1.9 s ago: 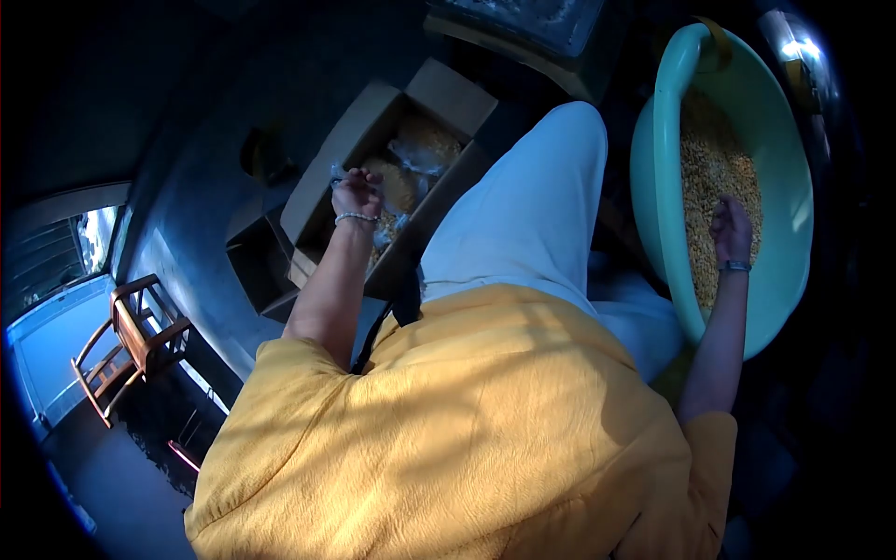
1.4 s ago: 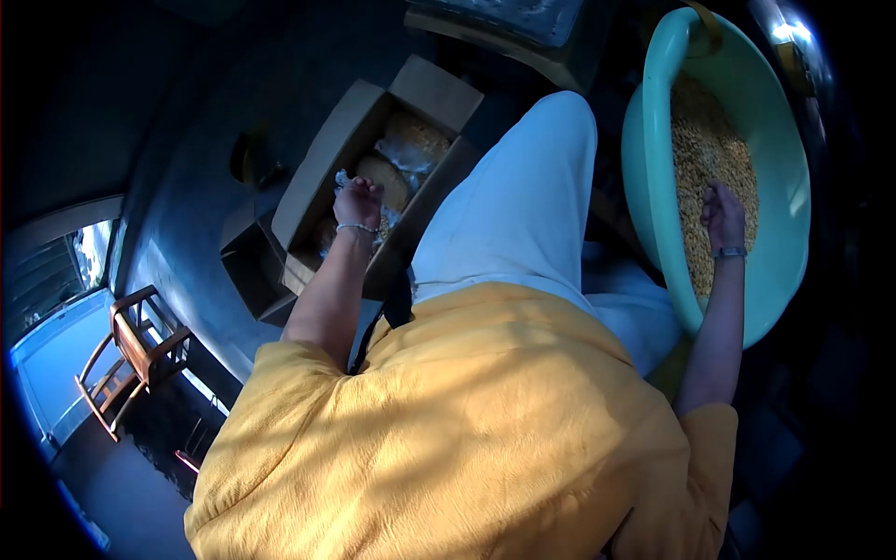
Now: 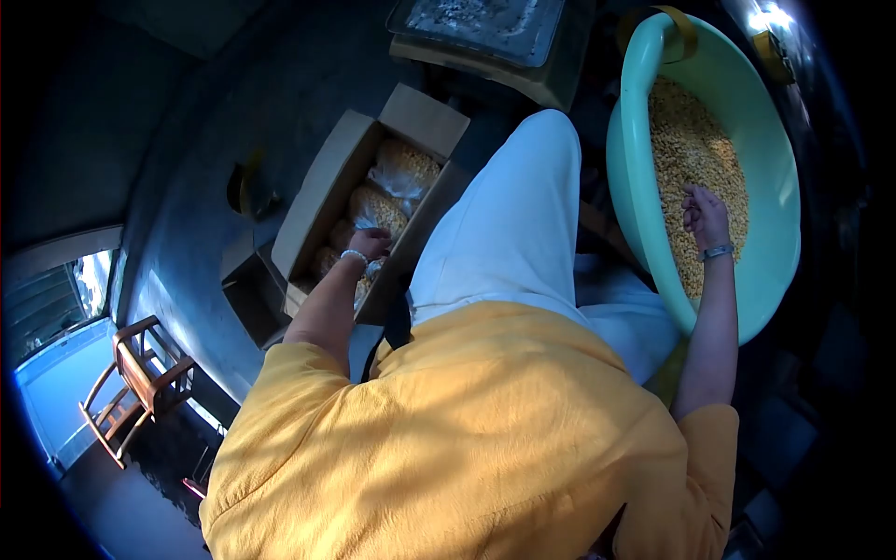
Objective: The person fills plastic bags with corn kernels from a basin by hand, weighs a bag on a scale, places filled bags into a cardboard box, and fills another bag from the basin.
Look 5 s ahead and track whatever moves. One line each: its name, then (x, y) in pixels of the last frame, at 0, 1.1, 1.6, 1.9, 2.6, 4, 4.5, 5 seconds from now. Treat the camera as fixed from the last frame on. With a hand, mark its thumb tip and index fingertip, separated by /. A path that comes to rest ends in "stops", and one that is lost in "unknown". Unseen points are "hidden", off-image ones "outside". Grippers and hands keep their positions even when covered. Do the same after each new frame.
left hand: (389, 241)/(388, 236) (375, 266)/(377, 261) (390, 245)/(389, 242) (399, 233)/(396, 239) (400, 202)/(396, 184) (401, 198)/(391, 182) (415, 186)/(418, 178) (690, 220)/(697, 209)
right hand: (697, 189)/(686, 188) (681, 196)/(672, 199) (678, 199)/(669, 198) (677, 198)/(669, 197) (670, 205)/(663, 204) (670, 205)/(663, 204) (654, 220)/(653, 216) (650, 235)/(645, 231)

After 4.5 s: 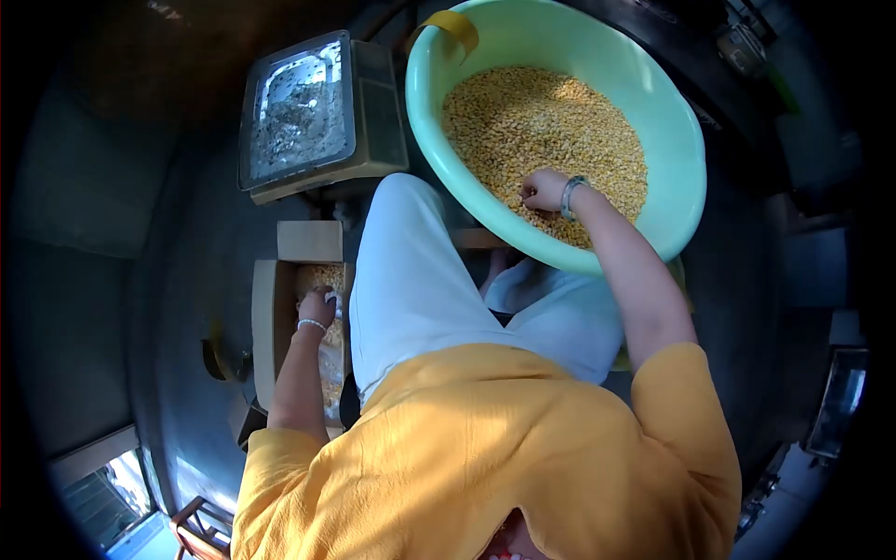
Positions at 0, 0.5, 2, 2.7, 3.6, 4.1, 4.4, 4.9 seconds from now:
open clear plastic bag: hidden hidden hidden hidden hidden (640, 339) (708, 301) (667, 168)
left hand: (331, 296)/(331, 288) (524, 187)/(526, 172) (525, 210)/(512, 197) (532, 209)/(519, 191) (528, 208)/(519, 189) (536, 209)/(523, 192) (533, 208)/(525, 187) (564, 197)/(556, 153)
right hand: (527, 201)/(526, 199) (530, 217)/(527, 216) (692, 299)/(689, 297) (620, 341)/(622, 348) (608, 345)/(610, 349) (633, 345)/(632, 348) (719, 308)/(715, 304) (670, 191)/(662, 173)

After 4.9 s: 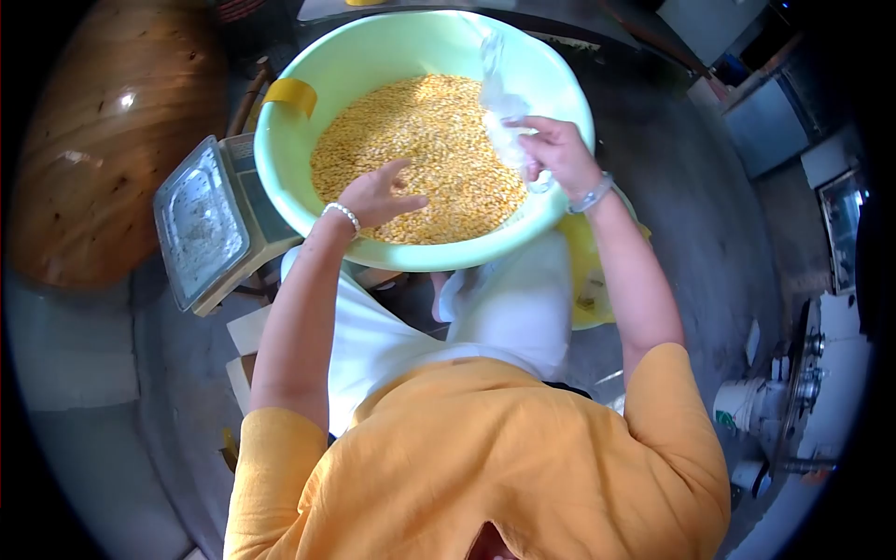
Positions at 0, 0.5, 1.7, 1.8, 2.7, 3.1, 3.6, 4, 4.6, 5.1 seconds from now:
open clear plastic bag: (507, 119) (371, 169) (397, 176) (392, 180) (416, 160) (413, 179) (395, 174) (384, 180) (399, 188) (388, 189)
left hand: (423, 201)/(406, 162) (337, 138)/(350, 154) (376, 157)/(368, 146) (373, 159)/(363, 148) (370, 182)/(372, 172) (408, 158)/(374, 120) (357, 154)/(359, 155) (360, 161)/(360, 164) (384, 172)/(391, 170) (361, 208)/(363, 198)
right hand: (522, 139)/(506, 127) (419, 177)/(414, 182) (387, 157)/(378, 150) (383, 162)/(376, 154) (457, 110)/(446, 107) (422, 115)/(419, 122) (417, 126)/(417, 118) (390, 169)/(388, 169) (402, 193)/(391, 180) (415, 183)/(415, 176)

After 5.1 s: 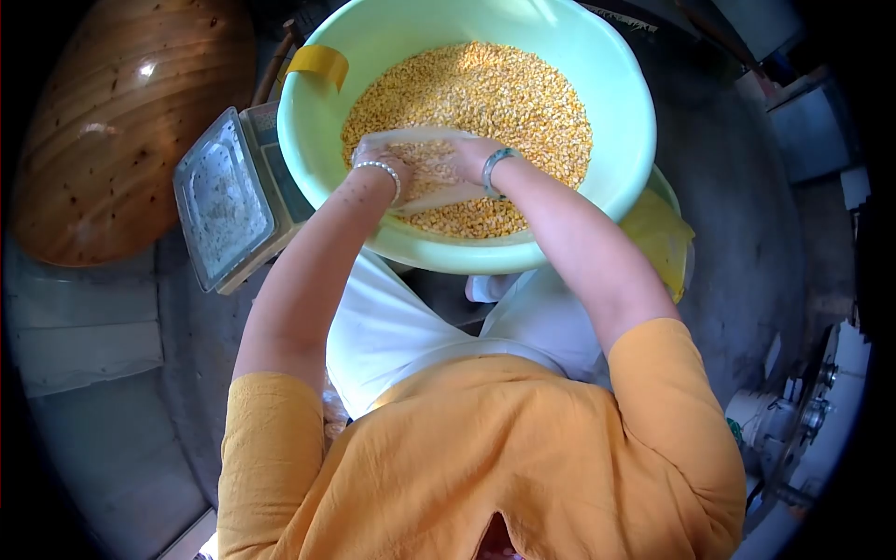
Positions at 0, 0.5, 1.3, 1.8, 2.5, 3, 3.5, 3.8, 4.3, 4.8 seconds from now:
left hand: (397, 190)/(399, 178) (401, 176)/(406, 172) (405, 131)/(407, 121) (361, 168)/(351, 165) (356, 163)/(366, 152) (359, 163)/(366, 154) (372, 158)/(367, 154) stops
right hand: (458, 165)/(458, 156) (448, 179)/(440, 175) (447, 184)/(426, 177) (442, 176)/(435, 174) (416, 140)/(398, 135) (410, 124)/(396, 123) (525, 141)/(536, 130) (511, 155)/(524, 147) (493, 156)/(497, 157) (501, 184)/(511, 184)

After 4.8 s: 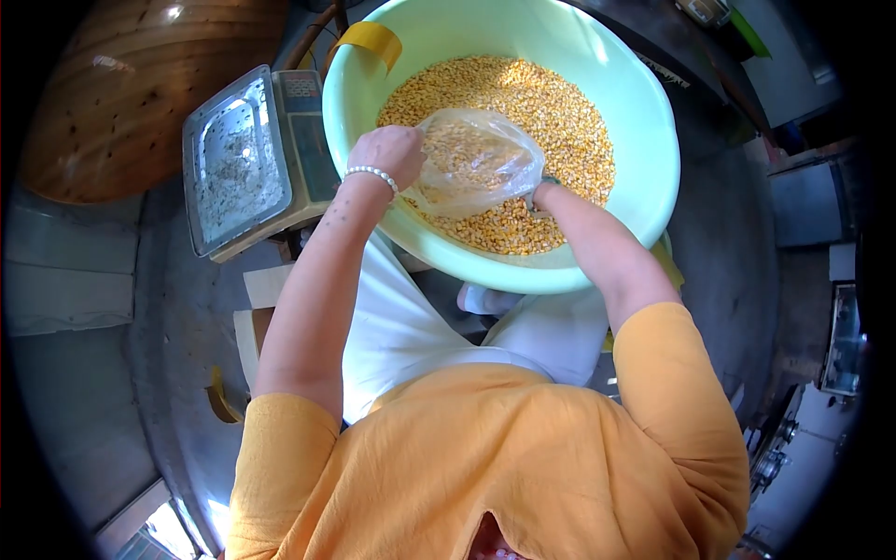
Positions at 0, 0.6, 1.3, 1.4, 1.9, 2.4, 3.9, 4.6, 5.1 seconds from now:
right hand: (523, 204)/(532, 206) (518, 99)/(523, 109) (426, 143)/(430, 156) (429, 143)/(435, 152) (425, 211)/(408, 203) (496, 136)/(488, 132) (534, 158)/(537, 162) (446, 138)/(453, 141) (466, 164)/(457, 159)

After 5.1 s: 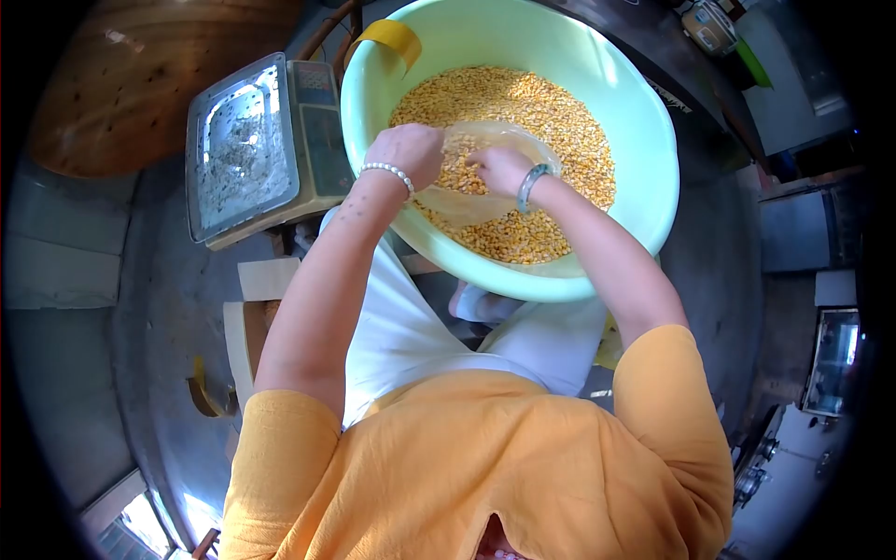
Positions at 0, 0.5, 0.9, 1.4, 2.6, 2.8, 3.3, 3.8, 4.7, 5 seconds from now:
right hand: (477, 171)/(468, 166) (482, 168)/(468, 165) (578, 161)/(581, 148) (556, 199)/(566, 196) (450, 160)/(458, 172) (436, 161)/(433, 164) (463, 234)/(443, 232) (547, 128)/(543, 120) (513, 210)/(516, 204) (517, 205)/(522, 201)

